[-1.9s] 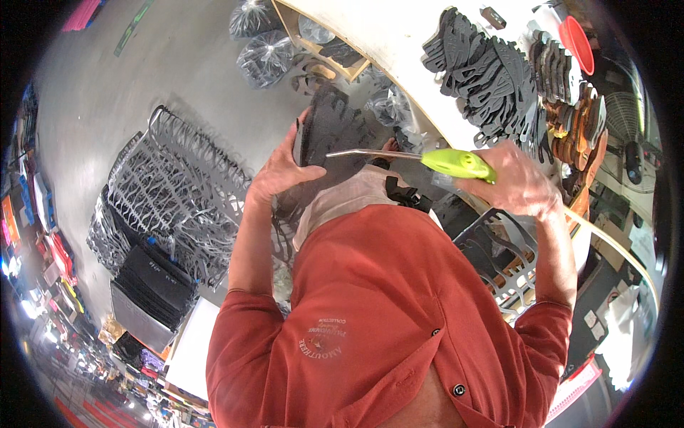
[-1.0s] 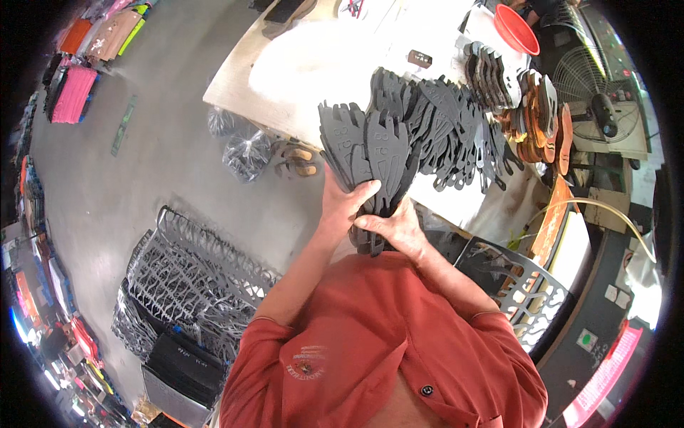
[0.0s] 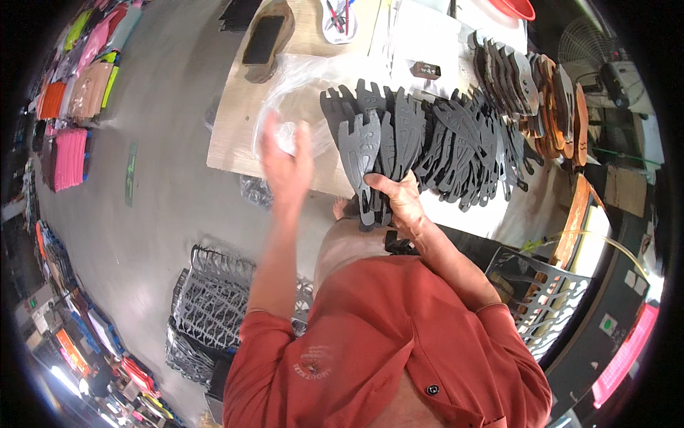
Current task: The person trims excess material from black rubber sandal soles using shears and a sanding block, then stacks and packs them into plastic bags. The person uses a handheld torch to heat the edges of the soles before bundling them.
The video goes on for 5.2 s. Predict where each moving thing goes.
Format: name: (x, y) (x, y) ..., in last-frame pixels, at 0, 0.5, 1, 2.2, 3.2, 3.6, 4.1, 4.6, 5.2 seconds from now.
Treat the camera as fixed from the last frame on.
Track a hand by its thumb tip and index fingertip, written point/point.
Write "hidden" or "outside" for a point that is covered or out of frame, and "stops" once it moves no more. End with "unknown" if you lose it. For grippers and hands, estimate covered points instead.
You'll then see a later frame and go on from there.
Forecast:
clear plastic bag: (299, 96) (284, 90) (308, 82) (316, 128) (313, 135) stops
bundle of black rubber sandal pieces: (374, 144) (343, 133) (351, 124) (309, 129) stops
bundle of black rubber sandal pieces: (440, 134) (440, 134) (440, 134) (440, 134) (436, 136) (427, 136) (420, 134) (428, 137) (437, 142)
left hand: (305, 128)/(274, 113) (292, 137)/(292, 120) (310, 153)/(314, 139) (305, 190)/(304, 184) (421, 129)/(393, 128) (408, 138)/(393, 125) (405, 142)/(400, 130) (404, 147)/(403, 133) (390, 144)/(393, 129)
right hand: (366, 179)/(369, 159) (338, 154)/(335, 149) (351, 147)/(342, 132) (350, 160)/(353, 144) (432, 152)/(447, 139) (424, 154)/(428, 138) (417, 144)/(426, 133) (427, 143)/(438, 125) (451, 137)/(454, 130)

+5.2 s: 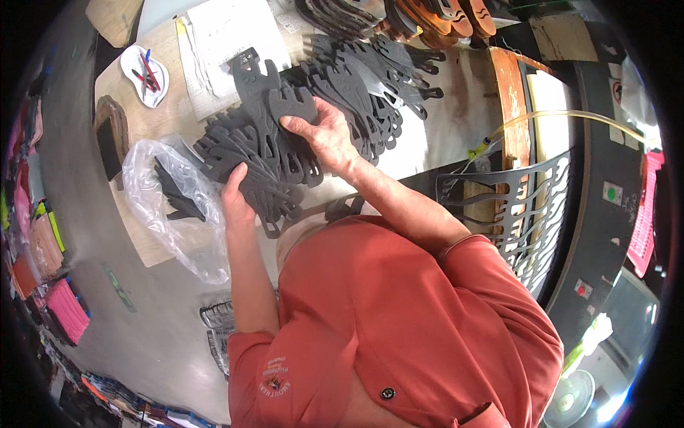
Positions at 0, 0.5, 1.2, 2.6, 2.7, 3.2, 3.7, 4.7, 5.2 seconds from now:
bundle of black rubber sandal pieces: (260, 148) (236, 165) (279, 155) (318, 129) (338, 114) (354, 110) (300, 158) (313, 227) (301, 246)
left hand: (241, 166)/(242, 145) (225, 177)/(225, 148) (262, 170)/(275, 139) (303, 142)/(303, 117) (317, 135)/(318, 108) (340, 130)/(343, 102) (292, 189)/(283, 152) (300, 255)/(300, 216) (298, 272)/(291, 236)
right hand: (284, 122)/(287, 108) (321, 112)/(321, 99) (314, 111)/(304, 95) (416, 76)/(422, 76) (422, 76)/(427, 78) (384, 94)/(360, 99) (423, 140)/(428, 131) (464, 161)/(461, 150) (492, 152)/(490, 148)

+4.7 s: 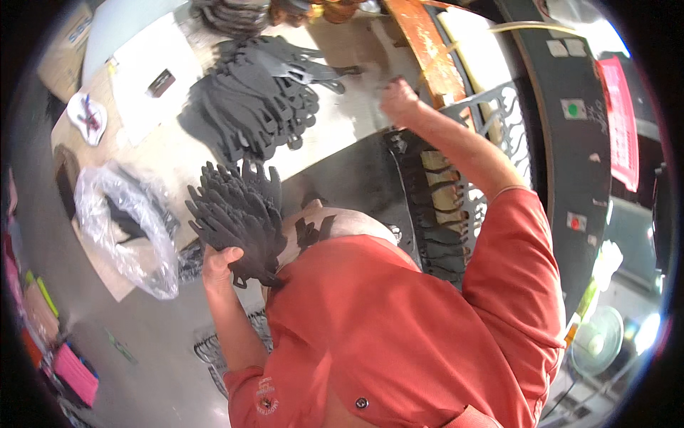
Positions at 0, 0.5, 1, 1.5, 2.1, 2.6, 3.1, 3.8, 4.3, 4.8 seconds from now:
lime green air gun with hose: hidden (378, 97) (356, 178) (306, 176) (309, 193) (302, 188) (290, 146) (315, 167) (318, 183) (324, 196)
bundle of black rubber sandal pieces: (239, 217) (230, 236) (231, 290) (258, 290) (222, 312) (170, 311) (207, 271) (183, 297) (181, 310) (186, 327)
left hand: (236, 251)/(234, 214) (236, 268)/(228, 235) (245, 317)/(231, 284) (282, 299)/(244, 285) (234, 329)/(222, 301) (175, 338)/(155, 311) (238, 279)/(179, 273) (186, 322)/(168, 292) (180, 351)/(154, 307) (191, 365)/(160, 322)
right hand: (402, 123)/(396, 113) (413, 92)/(410, 89) (374, 188)/(362, 177) (329, 203)/(320, 187) (326, 213)/(314, 202) (323, 209)/(311, 205) (318, 165)/(300, 162) (333, 189)/(315, 187) (335, 206)/(314, 202) (340, 216)/(321, 211)

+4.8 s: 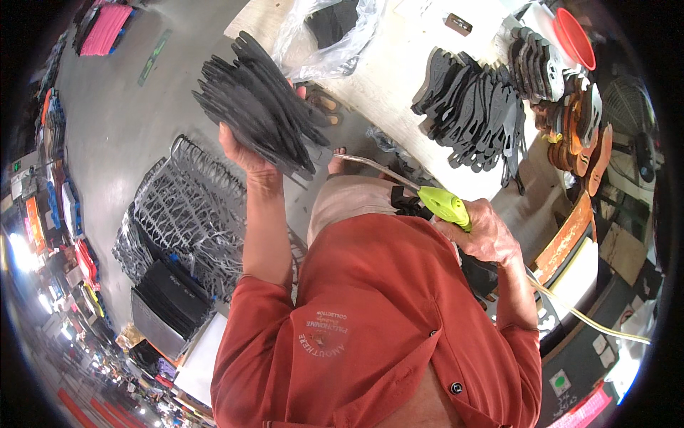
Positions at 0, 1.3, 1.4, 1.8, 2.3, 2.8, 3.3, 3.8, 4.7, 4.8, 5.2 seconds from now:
lime green air gun with hose: (444, 205) (490, 189) (488, 189) (474, 195) (463, 214) (503, 250) stops
clear plastic bag: (326, 34) (326, 34) (326, 34) (326, 34) (326, 34) (326, 34) (326, 34) (309, 9) (299, 5) (297, 4) (303, 10)
bundle of black rubber sandal pieces: (261, 105) (330, 154) (329, 153) (335, 150) (354, 118) (388, 52) (354, 10) (330, 27) (322, 17) (320, 13) (319, 21)
left hand: (215, 121)/(252, 75) (316, 196)/(315, 162) (320, 196)/(318, 163) (324, 193)/(326, 150) (340, 145)/(342, 114) (383, 60)/(384, 49) (317, 26)/outside (278, 6)/(285, 4) (270, 4)/(281, 14) (258, 3)/(270, 9) (266, 8)/(277, 22)
right hand: (441, 226)/(435, 208) (492, 212)/(492, 207) (489, 212)/(489, 207) (483, 219)/(478, 206) (449, 218)/(469, 174) (365, 114)/(383, 77) (337, 48)/(355, 29) (327, 56)/(350, 36) (298, 36)/(350, 9) (311, 35)/outside (313, 75)/(332, 77)

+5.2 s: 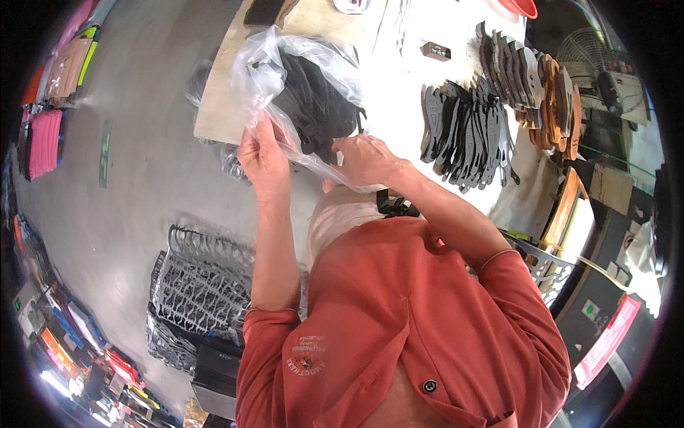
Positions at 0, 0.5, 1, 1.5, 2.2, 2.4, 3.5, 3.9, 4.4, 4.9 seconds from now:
bundle of black rubber sandal pieces: (449, 131) (449, 131) (449, 131) (449, 131) (449, 131) (449, 131) (449, 131) (449, 131) (452, 127) (414, 128)
left hand: (259, 116)/(278, 129) (242, 121)/(258, 125) (225, 132)/(204, 122) (457, 135)/(430, 115) (441, 130)/(435, 122) (431, 128)/(426, 123) (415, 127)/(402, 111) (426, 125)/(406, 114) (462, 130)/(431, 117) (422, 121)/(407, 112)
right hand: (330, 168)/(344, 159) (377, 138)/(364, 121) (392, 165)/(388, 149) (476, 146)/(493, 138) (469, 162)/(474, 153) (462, 181)/(465, 174) (458, 265)/(456, 260) (484, 174)/(500, 158) (458, 153)/(477, 133) (471, 152)/(481, 136)

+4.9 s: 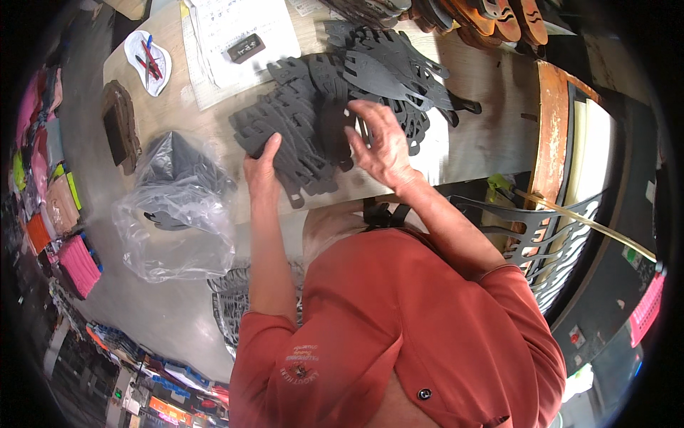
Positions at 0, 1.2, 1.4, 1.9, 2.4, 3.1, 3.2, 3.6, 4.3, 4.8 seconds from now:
lime green air gun with hose: (499, 185) (499, 185) (499, 185) (499, 185) (499, 185) (499, 185) (496, 186) (480, 189) (440, 196) (373, 246)
bundle of black rubber sandal pieces: (284, 139) (269, 144) (278, 147) (317, 168) (328, 167) (308, 123) (302, 125) (335, 156) (282, 266) (304, 274)
left hand: (278, 134)/(270, 127) (248, 156)/(248, 140) (255, 159)/(259, 141) (291, 171)/(303, 150) (319, 179)/(320, 153) (296, 165)/(296, 119) (291, 172)/(287, 123) (339, 204)/(329, 158) (298, 303)/(275, 256) (310, 297)/(290, 260)
right hand: (349, 132)/(350, 104) (351, 114)/(363, 102) (338, 117)/(353, 94) (340, 100)/(332, 94) (340, 163)/(367, 118) (452, 147)/(456, 122) (482, 163)/(486, 145) (487, 185)/(489, 185) (446, 220)/(442, 208) (389, 266)/(378, 247)

